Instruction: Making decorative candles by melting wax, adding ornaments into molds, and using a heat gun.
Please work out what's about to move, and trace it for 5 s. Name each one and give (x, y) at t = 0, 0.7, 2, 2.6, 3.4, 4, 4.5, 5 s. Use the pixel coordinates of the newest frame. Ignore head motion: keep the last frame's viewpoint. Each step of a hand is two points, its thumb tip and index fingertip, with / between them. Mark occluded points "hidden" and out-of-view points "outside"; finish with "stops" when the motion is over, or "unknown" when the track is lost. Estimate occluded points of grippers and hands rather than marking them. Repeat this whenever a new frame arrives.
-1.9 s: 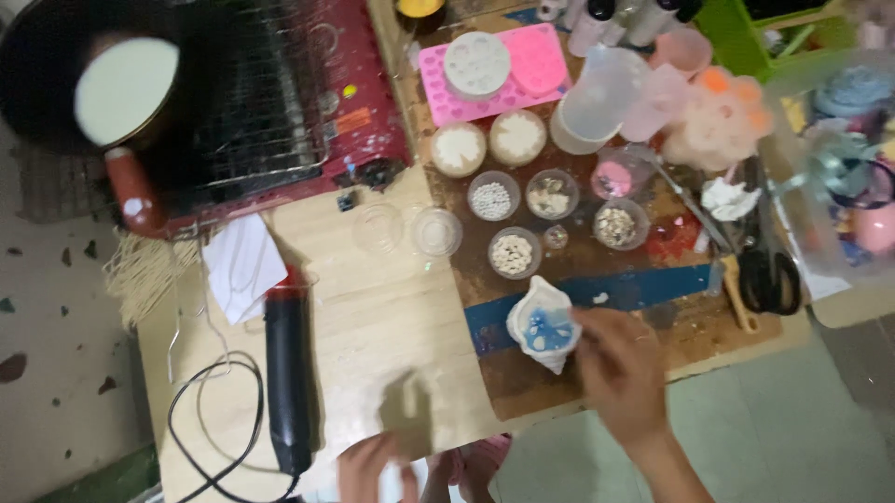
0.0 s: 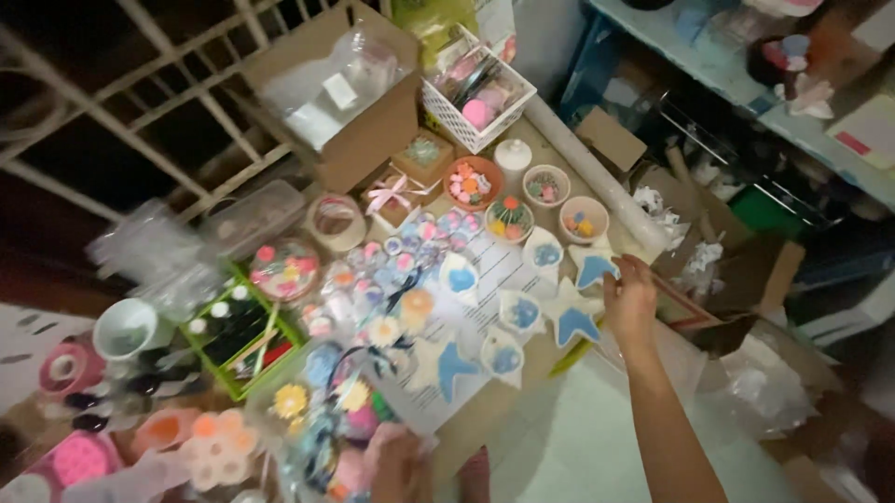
right hand: (609, 276)/(616, 262) (597, 261)/(596, 253) unknown

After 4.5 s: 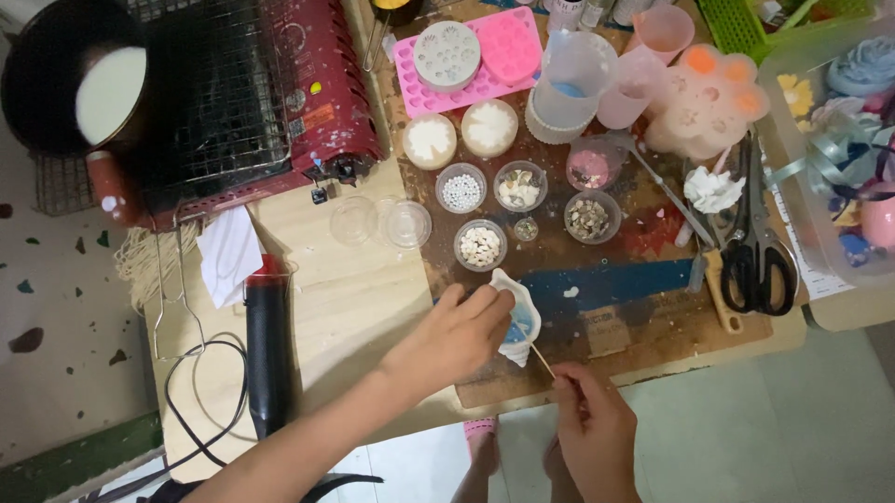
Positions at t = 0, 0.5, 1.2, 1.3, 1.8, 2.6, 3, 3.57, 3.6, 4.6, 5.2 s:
left hand: (480, 339)/(490, 318) (500, 307)/(499, 294) (484, 313)/(491, 303) (486, 313)/(494, 296) (491, 322)/(507, 298) (487, 327)/(495, 309) (487, 343)/(495, 321) (495, 323)/(493, 308) (494, 323)/(492, 309) (486, 338)/(505, 317) (494, 336)/(495, 314)
right hand: (559, 383)/(561, 369) (558, 365)/(558, 353) (562, 364)/(565, 352) (564, 365)/(567, 353) (563, 372)/(564, 360) (563, 372)/(565, 361) (561, 381)/(564, 364) (562, 365)/(564, 355) stops

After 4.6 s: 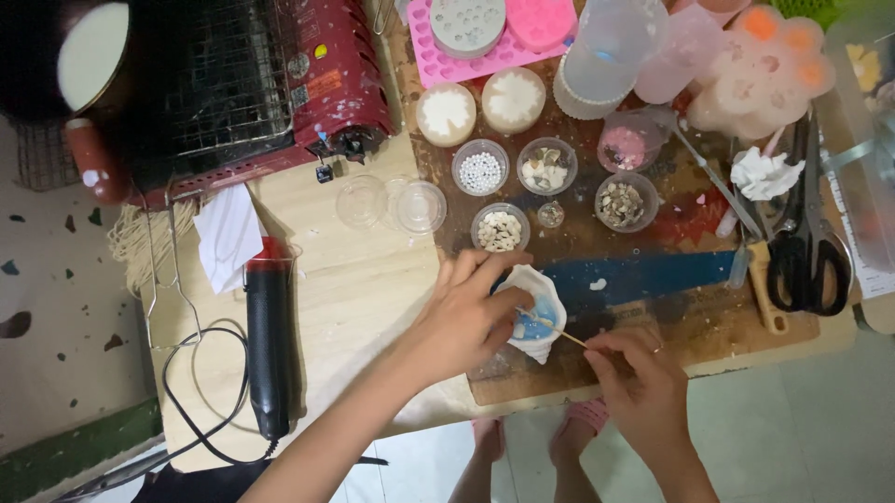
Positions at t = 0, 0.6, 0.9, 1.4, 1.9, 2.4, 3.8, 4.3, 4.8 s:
left hand: (505, 328)/(527, 306) (514, 326)/(516, 302) (517, 307)/(529, 284) (510, 313)/(513, 304) (507, 310)/(512, 297) (505, 303)/(509, 292) (509, 313)/(508, 297) (513, 317)/(511, 307) (517, 321)/(516, 315)
right hand: (592, 354)/(596, 344) (590, 358)/(591, 342) (590, 339)/(591, 326) stops

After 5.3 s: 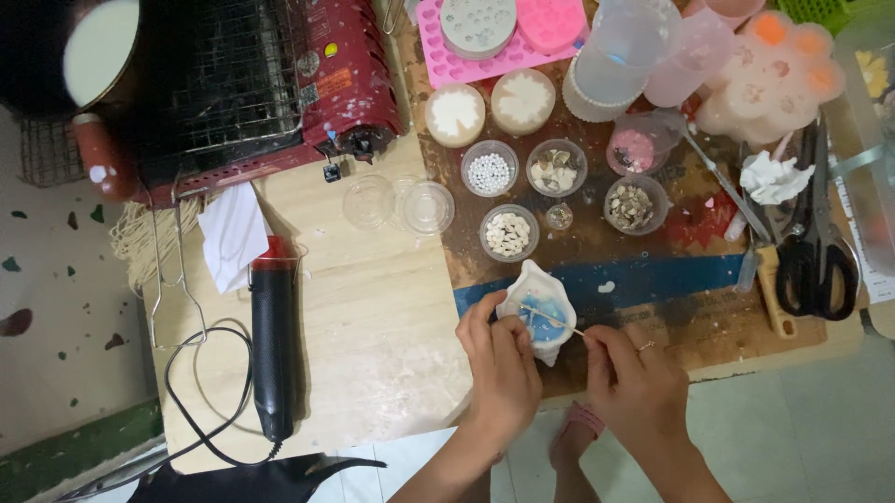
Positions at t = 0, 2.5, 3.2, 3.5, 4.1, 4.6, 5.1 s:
white conch shell candle with blue wax and pearls: (540, 313) outside outside outside outside stops
right hand: (591, 342)/(595, 334) outside outside outside outside outside outside

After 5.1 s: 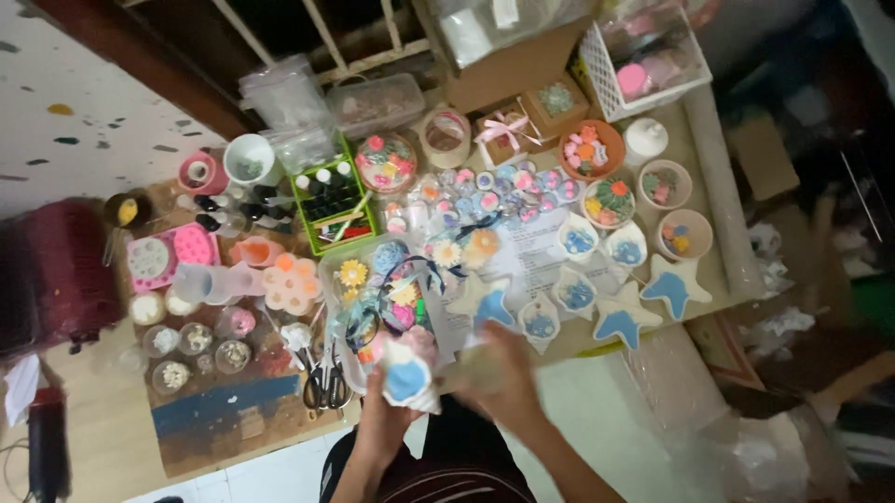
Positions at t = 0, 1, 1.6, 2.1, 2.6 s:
white conch shell candle with plain blue wax: (407, 380) (63, 501) outside stops
white conch shell candle with blue wax and ornaments: (538, 323) (470, 339) (183, 386) (166, 396) (122, 456)
left hand: (374, 367)/(409, 357) (112, 484)/(138, 467) (58, 482)/(82, 469) (95, 408)/(154, 360) (53, 461)/(110, 412)
right hand: (462, 377)/(488, 332) (393, 369)/(434, 327) (155, 412)/(181, 367) (158, 424)/(198, 379) (336, 390)/(354, 374)

